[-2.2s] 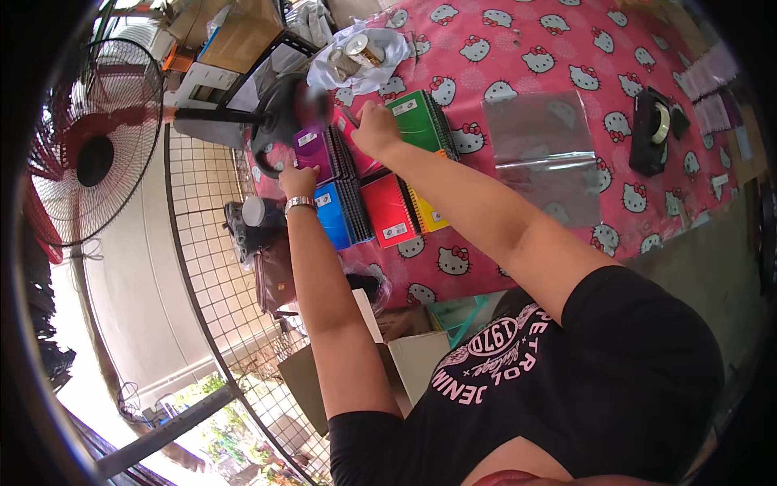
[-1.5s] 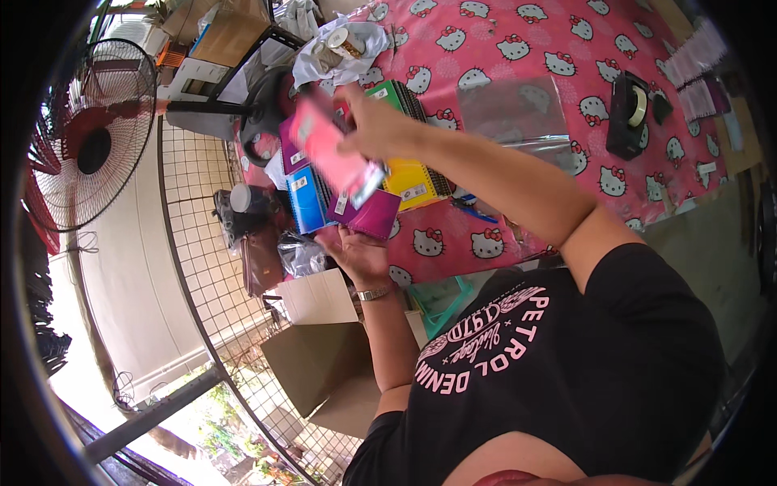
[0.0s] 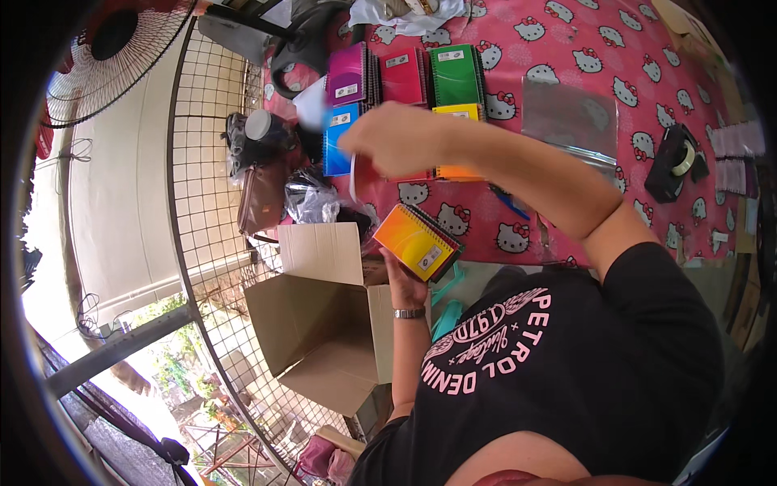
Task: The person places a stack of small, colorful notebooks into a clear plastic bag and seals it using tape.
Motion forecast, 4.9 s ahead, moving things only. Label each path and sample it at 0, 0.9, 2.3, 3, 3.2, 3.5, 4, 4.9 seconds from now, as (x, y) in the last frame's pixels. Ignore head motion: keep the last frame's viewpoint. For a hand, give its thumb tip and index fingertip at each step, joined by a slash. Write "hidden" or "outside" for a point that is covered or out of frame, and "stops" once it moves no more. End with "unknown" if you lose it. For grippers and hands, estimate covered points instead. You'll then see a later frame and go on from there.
stack of small colorful spiral notebooks: (416, 242) (412, 244) (576, 176) (553, 183) (578, 174) (562, 178) (561, 176) (565, 140)
left hand: (385, 249)/(401, 232) (365, 264)/(389, 227) (575, 196)/(571, 137) (559, 192)/(561, 162) (564, 187)/(567, 159) (564, 191)/(568, 160) (552, 188)/(561, 163) (546, 132)/(545, 132)
right hand: (377, 168)/(362, 155) (386, 221)/(363, 167) (585, 195)/(602, 155) (585, 205)/(610, 154) (554, 218)/(570, 164) (565, 204)/(589, 149) (583, 196)/(591, 156) (586, 147)/(591, 153)

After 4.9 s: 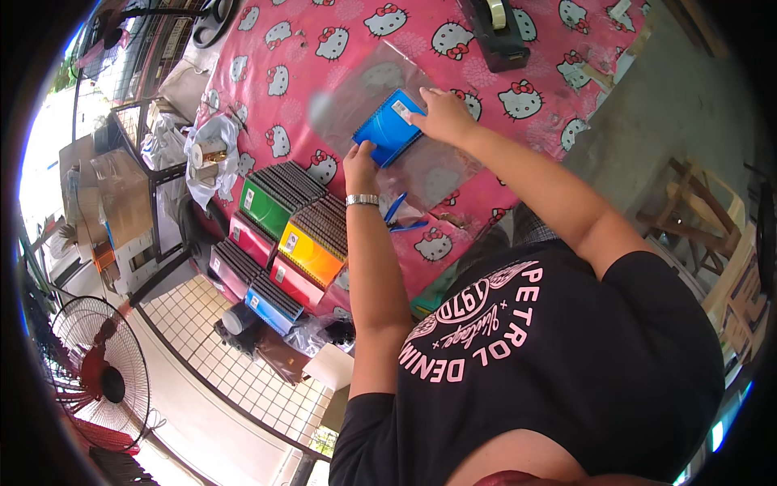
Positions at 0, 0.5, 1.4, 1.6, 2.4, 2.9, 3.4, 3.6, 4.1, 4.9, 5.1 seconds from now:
blue-handled pliers: (399, 217) (399, 217) (399, 233) (412, 230) (409, 215) (415, 218) stops
left hand: (370, 142)/(372, 140) (368, 139)/(373, 138) (397, 224)/(392, 221) (412, 221)/(409, 220) (399, 203)/(385, 201) (364, 174)/(365, 174) (441, 154)/(407, 134) (438, 154)/(402, 136) (436, 152)/(407, 132) (359, 160)/(353, 155) (386, 143)/(372, 128)
right hand: (406, 116)/(422, 105) (406, 116)/(418, 102) (425, 210)/(420, 201) (434, 209)/(430, 202) (416, 197)/(415, 191) (439, 109)/(427, 100) (383, 131)/(369, 117) (373, 127)/(378, 123) (358, 88)/(357, 86) (397, 126)/(382, 116) (391, 125)/(381, 116)

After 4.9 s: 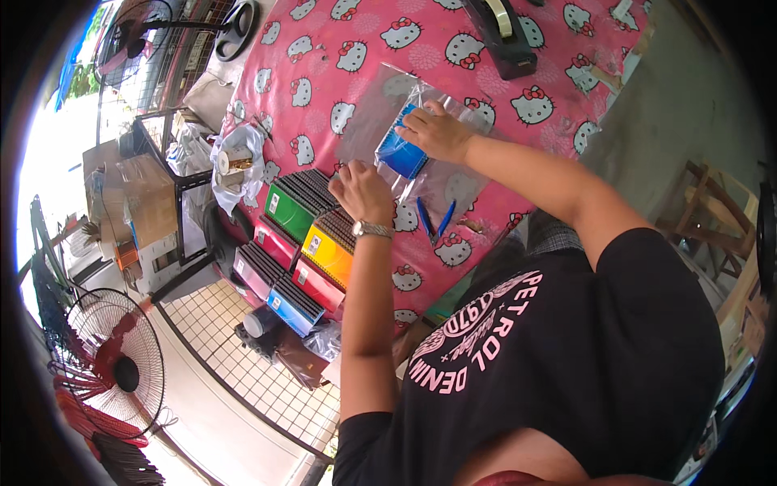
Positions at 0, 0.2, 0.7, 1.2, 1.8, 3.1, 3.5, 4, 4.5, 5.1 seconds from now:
stack of small colorful spiral notebooks: (408, 143) (408, 135) (408, 138) (409, 139) (402, 143) (408, 146) (405, 145) (439, 159) (454, 167) (452, 166)
clear plastic bag: (409, 143) (408, 135) (408, 136) (408, 136) (403, 140) (407, 146) (406, 145) (441, 159) (454, 164) (453, 163)
left hand: (377, 170)/(372, 166) (403, 154)/(388, 139) (407, 154)/(393, 135) (399, 155)/(391, 141) (402, 155)/(396, 146) (428, 164)/(406, 147) (392, 156)/(372, 154) (365, 151)/(414, 157) (428, 173)/(437, 151) (432, 167)/(438, 147)
right hand: (413, 137)/(398, 127) (407, 136)/(396, 128) (421, 114)/(422, 115) (439, 94)/(438, 72) (436, 163)/(419, 141) (419, 147)/(417, 135) (429, 151)/(442, 152) (481, 116)/(459, 137) (480, 158)/(450, 141) (466, 163)/(451, 144)

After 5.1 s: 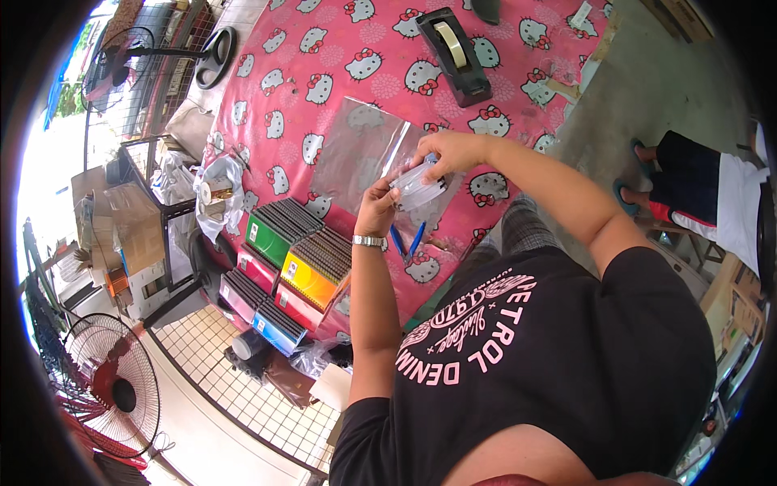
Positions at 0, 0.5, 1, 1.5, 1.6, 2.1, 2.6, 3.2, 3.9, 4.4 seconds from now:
left hand: (398, 189)/(404, 170) (408, 190)/(405, 176) (412, 211)/(413, 190) (394, 206)/(398, 197) (394, 208)/(399, 196) (438, 215)/(422, 189) (430, 213)/(425, 188) (429, 212)/(419, 191) (433, 217)/(405, 170) (419, 201)/(412, 193)
right hand: (430, 184)/(416, 167) (425, 181)/(418, 174) (438, 206)/(427, 188) (451, 202)/(439, 195) (450, 211)/(433, 201) (445, 202)/(431, 178) (481, 92)/(479, 100) (425, 176)/(437, 159) (418, 195)/(402, 164) (421, 190)/(402, 163)

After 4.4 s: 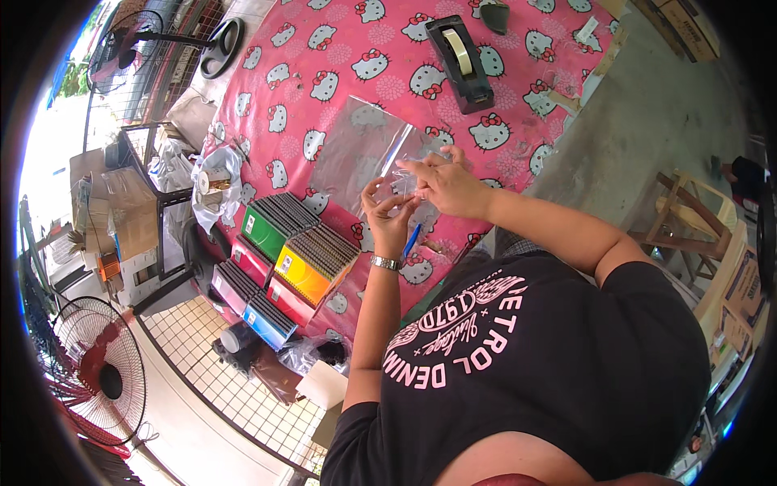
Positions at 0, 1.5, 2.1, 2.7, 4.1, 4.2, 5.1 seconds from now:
left hand: (417, 202)/(411, 194) (441, 226)/(443, 225) (382, 200)/(381, 190) (430, 218)/(422, 196) (426, 219)/(431, 196) (427, 221)/(422, 195) (413, 198)/(404, 193)
right hand: (420, 191)/(403, 164) (417, 211)/(388, 182) (441, 169)/(436, 153) (449, 225)/(431, 212) (422, 178)/(423, 155) (424, 187)/(417, 167) (460, 107)/(463, 99)

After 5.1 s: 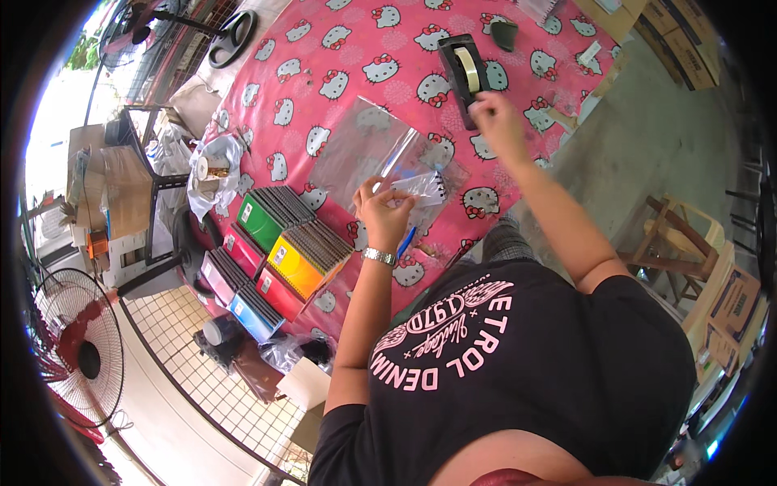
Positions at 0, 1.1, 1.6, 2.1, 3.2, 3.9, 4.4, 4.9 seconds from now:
stack of small colorful spiral notebooks: (418, 190) (420, 188) outside outside outside stops
clear plastic bag: (415, 190) (420, 188) outside outside outside stops
black tape dispenser: (467, 80) (467, 80) (467, 80) (459, 65) (437, 58) stops
stack of small colorful spiral notebooks: hidden hidden hidden hidden (224, 271) (251, 309) (323, 323) (345, 326)
left hand: (410, 201)/(403, 195) (406, 200)/(377, 180) (448, 127)/(416, 111) (490, 105)/(446, 89) (234, 281)/(224, 285) (262, 321)/(251, 311) (313, 335)/(312, 321) (323, 341)/(327, 320)
right hand: (462, 117)/(465, 110) (434, 193)/(426, 174) outside outside (242, 248)/(244, 227) (246, 225)/(250, 195) (295, 253)/(281, 226) (294, 336)/(283, 336)

